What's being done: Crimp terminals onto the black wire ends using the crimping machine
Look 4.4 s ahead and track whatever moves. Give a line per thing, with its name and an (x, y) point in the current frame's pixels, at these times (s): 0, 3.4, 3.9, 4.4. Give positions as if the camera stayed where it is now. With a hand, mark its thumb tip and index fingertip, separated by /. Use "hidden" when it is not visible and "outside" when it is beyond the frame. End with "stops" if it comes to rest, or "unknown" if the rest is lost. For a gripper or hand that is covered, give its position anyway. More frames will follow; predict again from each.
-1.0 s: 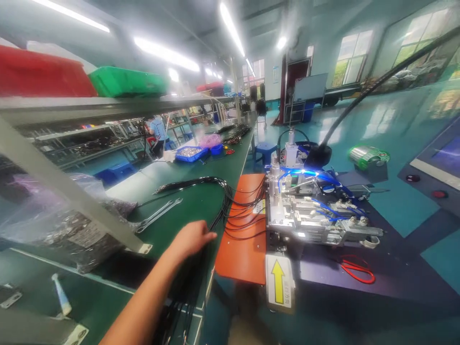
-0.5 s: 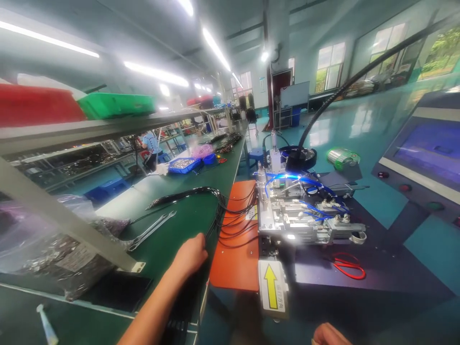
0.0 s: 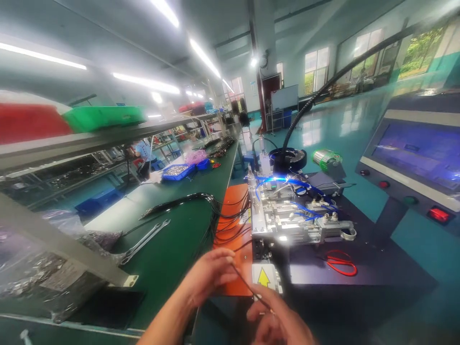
bunch of black wires with metal terminals: (231, 216) hidden (236, 200) (240, 223)

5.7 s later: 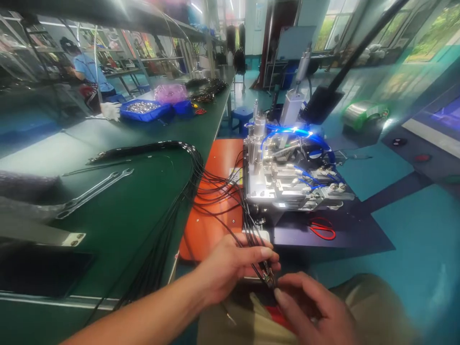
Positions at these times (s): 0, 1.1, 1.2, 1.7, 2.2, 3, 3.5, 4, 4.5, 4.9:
left hand: (273, 252)/(270, 248) (277, 251)/(269, 250) (276, 250)/(269, 249) (274, 252)/(268, 245) (273, 248)/(267, 249) (279, 250)/(264, 253) (276, 249)/(262, 253) (274, 247)/(266, 248) (275, 260)/(271, 247) (277, 256)/(265, 251)

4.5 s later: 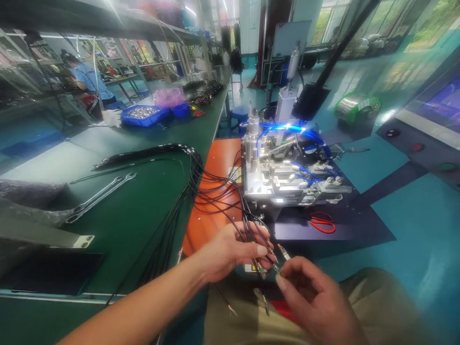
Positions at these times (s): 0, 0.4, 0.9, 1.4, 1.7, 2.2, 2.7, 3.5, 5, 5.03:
left hand: (271, 251)/(268, 240) (274, 247)/(263, 244) (274, 247)/(259, 243) (272, 257)/(267, 244) (270, 252)/(270, 243) (272, 250)/(265, 248) (273, 252)/(261, 251) (271, 251)/(257, 243) stops
right hand: (276, 275)/(280, 284) (276, 281)/(274, 290) (273, 279)/(278, 308) (280, 275)/(281, 294) (285, 274)/(283, 290) (273, 277)/(273, 281) (269, 272)/(270, 291) (280, 305)/(278, 312) (281, 295)/(285, 317) (282, 295)/(285, 317)

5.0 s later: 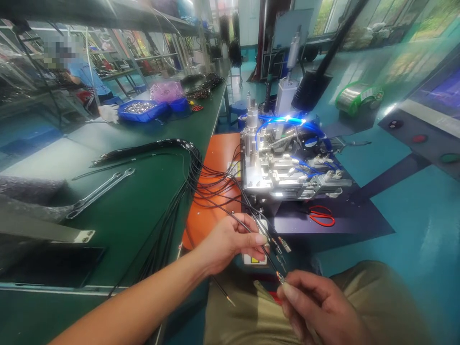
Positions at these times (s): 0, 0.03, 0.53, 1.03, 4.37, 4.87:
bunch of black wires with metal terminals: (248, 205) (248, 205) (248, 205) (248, 205) (220, 154) (214, 146)
left hand: (269, 240)/(256, 236) (269, 240)/(257, 236) (269, 240)/(256, 235) (270, 241)/(256, 236) (224, 156)/(224, 153) (197, 305)/(227, 300)

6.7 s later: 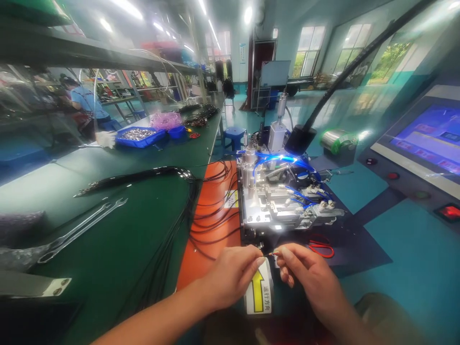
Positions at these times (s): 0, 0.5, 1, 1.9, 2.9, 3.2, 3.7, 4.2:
right hand: (281, 250)/(273, 258) (287, 262)/(282, 256) (282, 266)/(275, 255) (280, 263)/(272, 252) (283, 250)/(276, 248) (276, 250)/(273, 262) (269, 253)/(270, 265) (281, 248)/(277, 261)

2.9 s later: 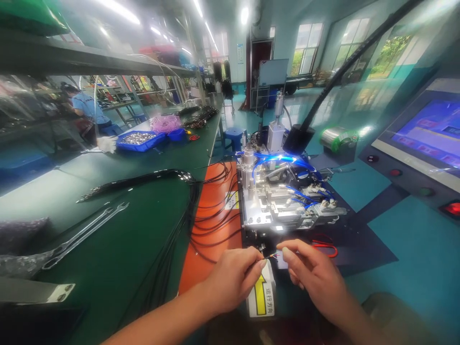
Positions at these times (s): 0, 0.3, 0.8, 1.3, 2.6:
single black wire with stripped end: (252, 259) (252, 258) (251, 257) (253, 260) (244, 251)
left hand: (262, 265)/(262, 273) (261, 263)/(262, 271) (260, 260)/(262, 269) (260, 264)/(261, 273) (253, 251)/(256, 253)
right hand: (284, 252)/(278, 250) (277, 252)/(275, 264) (271, 255)/(272, 267) (283, 250)/(279, 263) (267, 242)/(269, 255)

